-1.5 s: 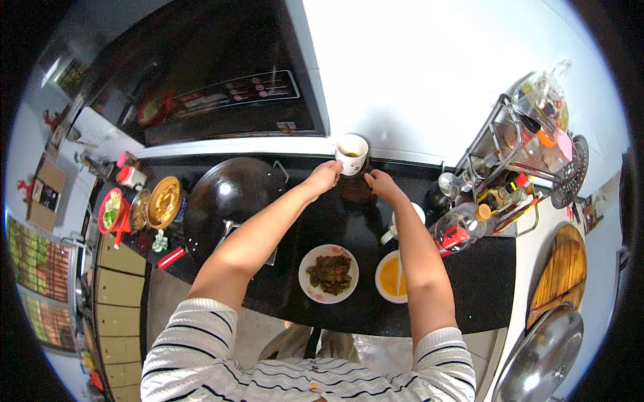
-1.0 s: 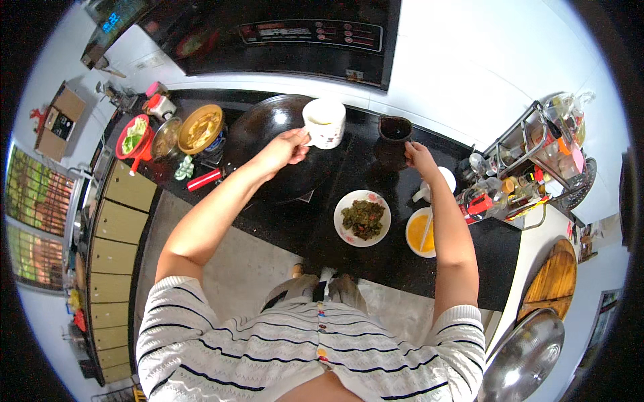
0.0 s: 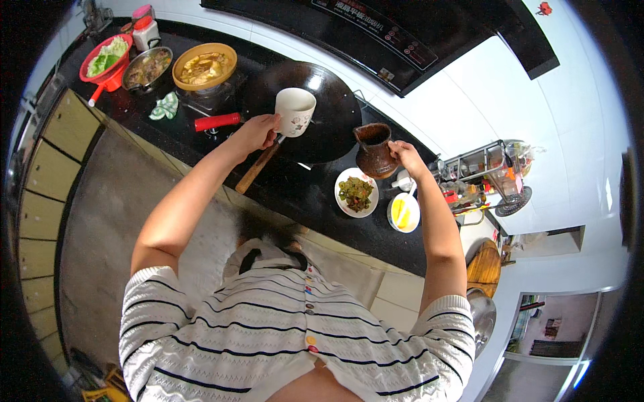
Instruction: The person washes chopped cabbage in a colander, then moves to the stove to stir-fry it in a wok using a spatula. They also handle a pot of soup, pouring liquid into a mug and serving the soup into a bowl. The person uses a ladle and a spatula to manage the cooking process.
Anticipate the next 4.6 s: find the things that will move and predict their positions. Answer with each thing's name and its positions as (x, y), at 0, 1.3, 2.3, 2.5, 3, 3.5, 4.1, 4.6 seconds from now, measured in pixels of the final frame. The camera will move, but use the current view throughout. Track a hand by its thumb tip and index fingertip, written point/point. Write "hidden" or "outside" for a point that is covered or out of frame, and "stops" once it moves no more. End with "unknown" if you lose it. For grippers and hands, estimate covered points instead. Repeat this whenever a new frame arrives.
white patterned mug: (295, 112) (285, 109) (292, 108) (316, 120) (399, 140) (414, 138) (358, 160) (350, 168)
brown ceramic oil jug: (375, 151) (373, 147) (373, 153) (374, 150) (378, 157) (390, 159) (387, 142) (379, 138)
left hand: (280, 114)/(276, 131) (277, 115)/(272, 132) (277, 111)/(278, 127) (287, 120)/(291, 136) (368, 135)/(369, 148) (387, 133)/(388, 144) (302, 157)/(308, 171) (292, 164)/(301, 180)
right hand: (389, 141)/(394, 152) (382, 136)/(383, 142) (388, 143)/(392, 153) (385, 140)/(390, 149) (380, 141)/(382, 149) (392, 144)/(394, 152) (383, 128)/(387, 137) (373, 121)/(378, 130)

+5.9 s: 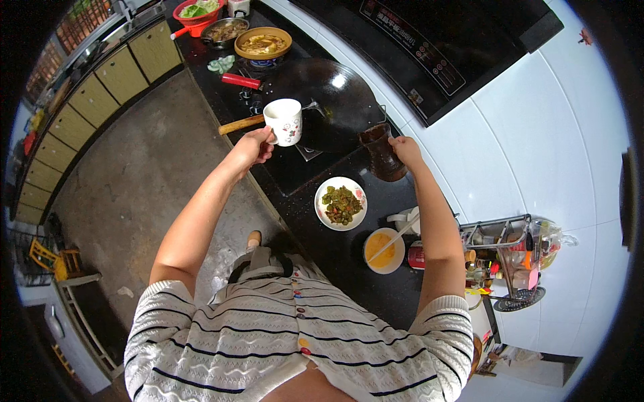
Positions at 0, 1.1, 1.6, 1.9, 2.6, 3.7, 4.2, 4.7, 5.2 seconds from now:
white patterned mug: (284, 122) (384, 142) (412, 164) (426, 168) stops
brown ceramic oil jug: (383, 153) (383, 166) (392, 184) (397, 175) (407, 179) stops
pink-red plastic colander: (198, 11) (198, 11) (198, 11) (198, 11) (198, 11) (197, 9) (192, 3) (199, 14) (238, 18)
chopped cabbage: (198, 9) (198, 9) (198, 9) (198, 9) (198, 9) (199, 11) (196, 7) (209, 22) (254, 31)
metal spatula with wooden handle: (259, 119) (259, 119) (259, 119) (259, 119) (259, 119) (259, 119) (259, 119) (259, 119) (283, 129)
left hand: (269, 124)/(270, 142) (360, 140)/(358, 154) (398, 165)/(395, 175) (399, 177)/(391, 165) (204, 157)/(203, 154) (179, 25)/(179, 29) (179, 19)/(184, 20) (182, 31)/(199, 32) (222, 39)/(239, 41)
right hand: (390, 139)/(394, 150) (395, 165)/(391, 174) (398, 185)/(391, 190) (403, 185)/(398, 186) (305, 108)/(302, 105) (204, 26)/(211, 28) (197, 23)/(213, 22) (216, 63)/(233, 62) (258, 150)/(278, 137)

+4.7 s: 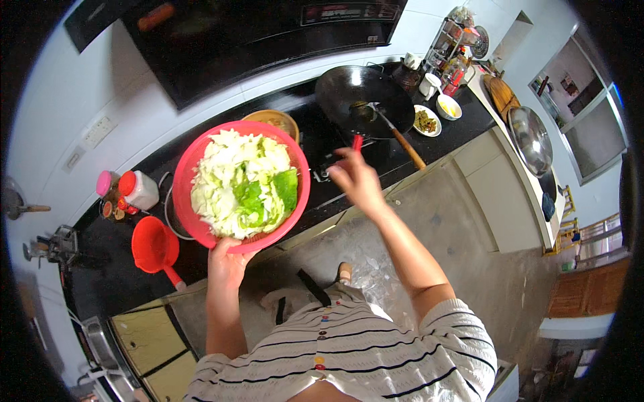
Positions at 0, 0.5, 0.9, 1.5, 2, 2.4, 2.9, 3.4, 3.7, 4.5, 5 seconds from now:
pink-red plastic colander: (241, 186) (332, 108) (332, 80) (329, 75) (341, 61) (356, 51) (343, 54) (326, 61) (334, 73) (126, 245) (133, 248)
chopped cabbage: (243, 184) (319, 113) (322, 86) (337, 91) (356, 97) (365, 102) stops
metal spatula with wooden handle: (395, 133) (394, 134) (403, 126) (421, 114) (417, 112) (419, 111) (389, 110) (392, 113) stops
left hand: (234, 240)/(235, 216) (315, 153)/(309, 140) (318, 114)/(306, 101) (316, 104)/(293, 83) (325, 93)/(309, 63) (333, 83)/(320, 49) (321, 85)/(304, 54) (314, 100)/(286, 73) (320, 116)/(308, 102) (153, 263)/(143, 270) (151, 267)/(152, 267)
right hand: (332, 175)/(338, 154) (408, 158)/(402, 138) (417, 153)/(414, 135) (434, 145)/(433, 128) (433, 147)/(432, 130) (434, 148)/(433, 130) (401, 136)/(399, 120) (361, 103)/(355, 100) (324, 82)/(318, 65) (310, 101)/(299, 91) (181, 288)/(183, 276)

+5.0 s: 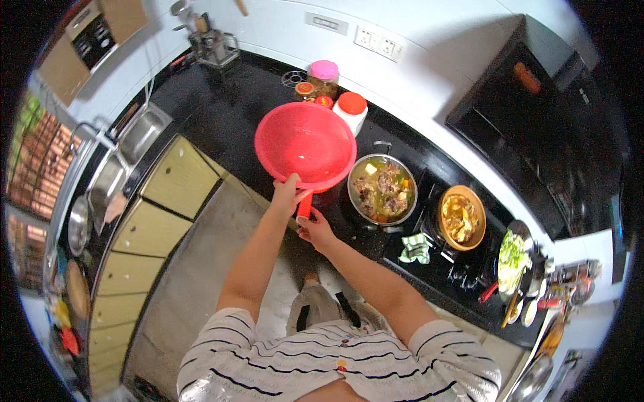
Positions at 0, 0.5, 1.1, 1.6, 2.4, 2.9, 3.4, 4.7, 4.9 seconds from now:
pink-red plastic colander: (305, 147) (302, 126) (322, 134) stops
metal spatula with wooden handle: (514, 299) (514, 299) (516, 294) (528, 285) (536, 300) (558, 284) (549, 268) (532, 307) (531, 301)
left hand: (297, 175)/(290, 171) (274, 153)/(267, 151) (468, 275)/(478, 267) (477, 285)/(480, 271) stops
right hand: (297, 217)/(303, 208) (361, 221)/(363, 208) (506, 317)/(513, 306) (517, 305)/(521, 297) (526, 320)/(530, 315) (559, 298)/(562, 294) (565, 268)/(563, 267) (524, 331)/(528, 324) (527, 321)/(529, 315)

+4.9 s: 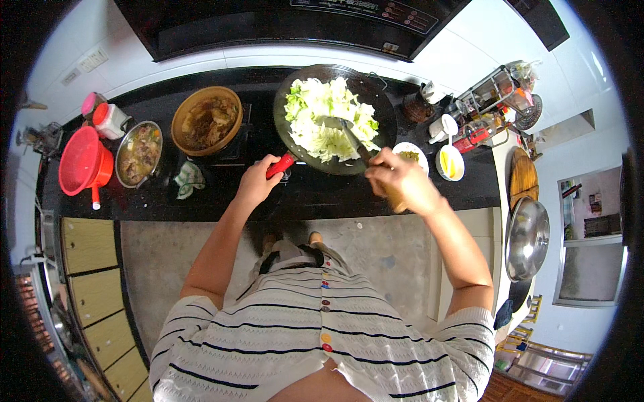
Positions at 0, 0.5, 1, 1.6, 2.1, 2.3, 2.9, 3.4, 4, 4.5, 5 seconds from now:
metal spatula with wooden handle: (362, 151) (414, 107) (377, 134) (355, 170) (364, 142) (335, 132) (349, 134) (413, 119) (352, 162) (342, 175) (405, 105)
right hand: (382, 184)/(375, 175) (434, 89)/(440, 92) (392, 151)/(390, 146) (381, 214)/(371, 203) (374, 168)/(372, 158) (353, 161)/(344, 152) (369, 152)/(366, 145) (440, 108)/(446, 110) (362, 199)/(358, 190) (362, 211)/(353, 198) (424, 110)/(426, 104)

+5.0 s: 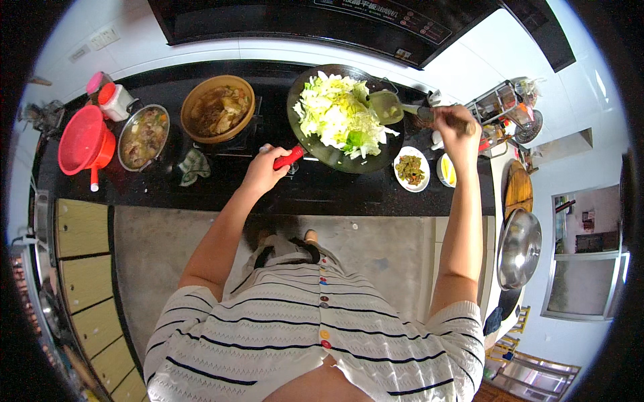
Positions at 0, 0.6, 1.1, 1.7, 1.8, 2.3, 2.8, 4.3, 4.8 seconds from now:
metal spatula with wooden handle: (420, 112) (394, 126) (364, 159) (351, 154) (362, 147) (350, 127) (365, 158) (376, 164) (367, 173)
right hand: (437, 118)/(439, 112) (412, 133)/(408, 130) (377, 207)/(372, 195) (356, 185)/(354, 174) (371, 172)/(371, 162) (361, 161)/(355, 152) (371, 188)/(370, 177) (386, 203)/(382, 193) (388, 215)/(382, 204)

